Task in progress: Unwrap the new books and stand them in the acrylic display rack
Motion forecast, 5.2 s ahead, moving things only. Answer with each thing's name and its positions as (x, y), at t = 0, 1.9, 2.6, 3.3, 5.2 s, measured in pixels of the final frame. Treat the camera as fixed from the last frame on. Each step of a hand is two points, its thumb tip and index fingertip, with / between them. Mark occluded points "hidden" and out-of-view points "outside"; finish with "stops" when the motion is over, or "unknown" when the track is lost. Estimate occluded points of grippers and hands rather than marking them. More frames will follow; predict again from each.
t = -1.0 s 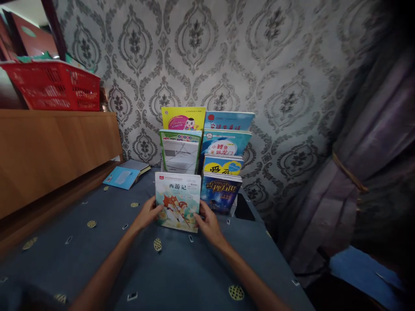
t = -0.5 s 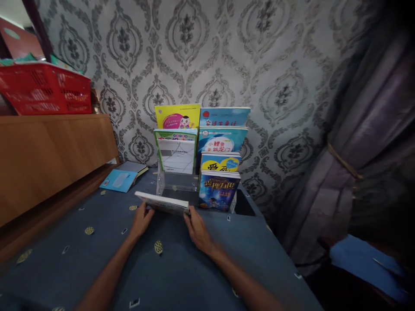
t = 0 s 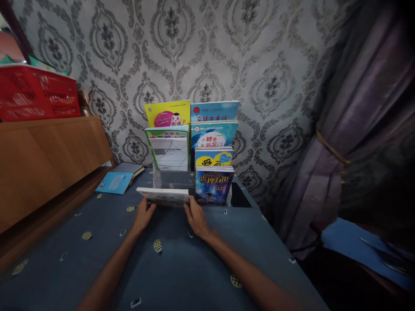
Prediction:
white illustrated Journey to the West book: (165, 198) (167, 149) (167, 152) (168, 146) (169, 143)
left hand: (154, 202)/(154, 197) (154, 155)/(153, 154) (154, 157)/(153, 156) (153, 153)/(153, 144) (158, 139)/(144, 120)
right hand: (186, 204)/(181, 201) (189, 155)/(187, 154) (187, 157)/(185, 156) (185, 144)/(185, 126) (187, 127)/(181, 120)

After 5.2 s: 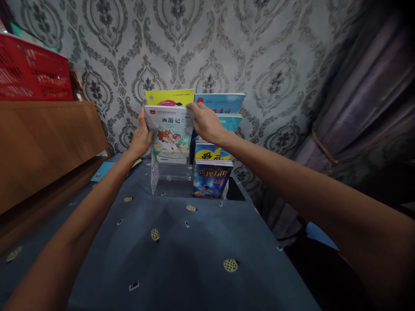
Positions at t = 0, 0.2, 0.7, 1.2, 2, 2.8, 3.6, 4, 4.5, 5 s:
white illustrated Journey to the West book: (170, 134) (170, 135) (171, 135) (171, 134) (170, 138) stops
left hand: (159, 130)/(145, 108) (159, 130)/(146, 108) (159, 129)/(146, 108) (157, 130)/(148, 108) (157, 133)/(147, 114) (157, 138)/(149, 120) (153, 137)/(152, 128) (153, 137)/(153, 130) (153, 138)/(154, 135) (155, 139)/(149, 126)
right hand: (190, 118)/(184, 110) (190, 118)/(185, 112) (190, 117)/(185, 112) (190, 120)/(186, 114) (190, 123)/(182, 115) (193, 130)/(184, 123) (194, 132)/(184, 117) (186, 149)/(181, 137) (183, 147)/(179, 140) (184, 152)/(177, 144)

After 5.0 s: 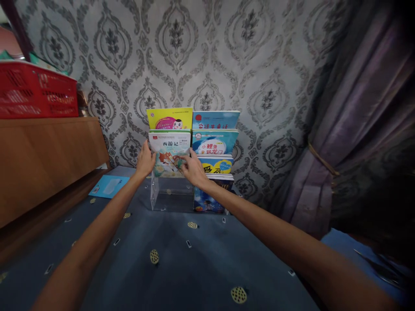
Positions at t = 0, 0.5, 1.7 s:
left hand: (154, 153)/(150, 140) (152, 147)/(153, 131) (148, 147)/(148, 130)
right hand: (184, 166)/(177, 158) (186, 165)/(180, 160) (198, 236)/(189, 232)

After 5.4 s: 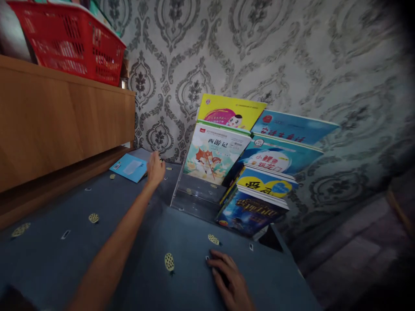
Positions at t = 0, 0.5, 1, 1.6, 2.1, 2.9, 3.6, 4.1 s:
thin light blue book: (130, 168) (133, 166) (134, 170) (133, 181) (131, 180) (133, 200) (133, 203) (135, 210)
left hand: (163, 161)/(159, 151) (141, 177)/(135, 172) (142, 185)/(142, 177) (142, 183)/(137, 182) (130, 175)/(124, 173) (132, 193)/(124, 192) (136, 185)/(132, 181) (143, 190)/(136, 186)
right hand: (213, 268)/(206, 264) (214, 269)/(205, 263) (215, 269)/(206, 264) (215, 269)/(204, 263) (214, 268)/(205, 262) (214, 270)/(204, 264) (215, 257)/(206, 255) (214, 259)/(206, 256)

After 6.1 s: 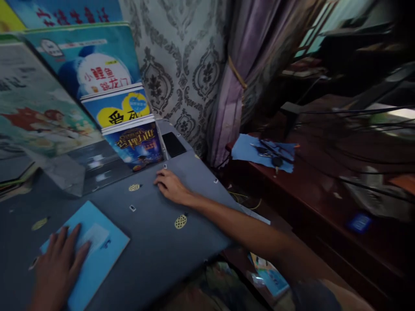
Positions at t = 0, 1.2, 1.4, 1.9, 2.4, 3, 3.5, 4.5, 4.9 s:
thin light blue book: (83, 253) (147, 211) (151, 208) stops
left hand: (83, 245)/(77, 223) (146, 206)/(143, 189) (152, 204)/(148, 186) (148, 201)/(147, 187) (148, 200)/(146, 187) (147, 200)/(145, 187) (147, 201)/(145, 187) (147, 198)/(146, 185) (157, 186)/(160, 176)
right hand: (158, 184)/(152, 186) (160, 180)/(150, 181) (159, 181)/(149, 181) (149, 195)/(140, 184) (148, 195)/(148, 178) (151, 191)/(146, 180) (158, 186)/(150, 182) (163, 189)/(156, 186) (164, 189)/(155, 185)

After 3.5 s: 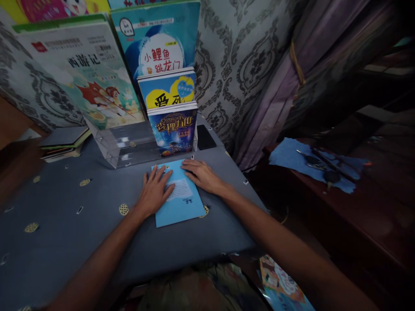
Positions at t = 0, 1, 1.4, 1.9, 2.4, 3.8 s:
left hand: (173, 184)/(172, 172) (174, 182)/(173, 171) (185, 173)/(188, 164) (184, 173)/(189, 165) (188, 176)/(191, 169) (190, 194)/(196, 184)
right hand: (185, 173)/(178, 168) (190, 178)/(183, 173) (190, 178)/(183, 172) (191, 178)/(183, 174) (193, 186)/(184, 179) (196, 215)/(191, 201)

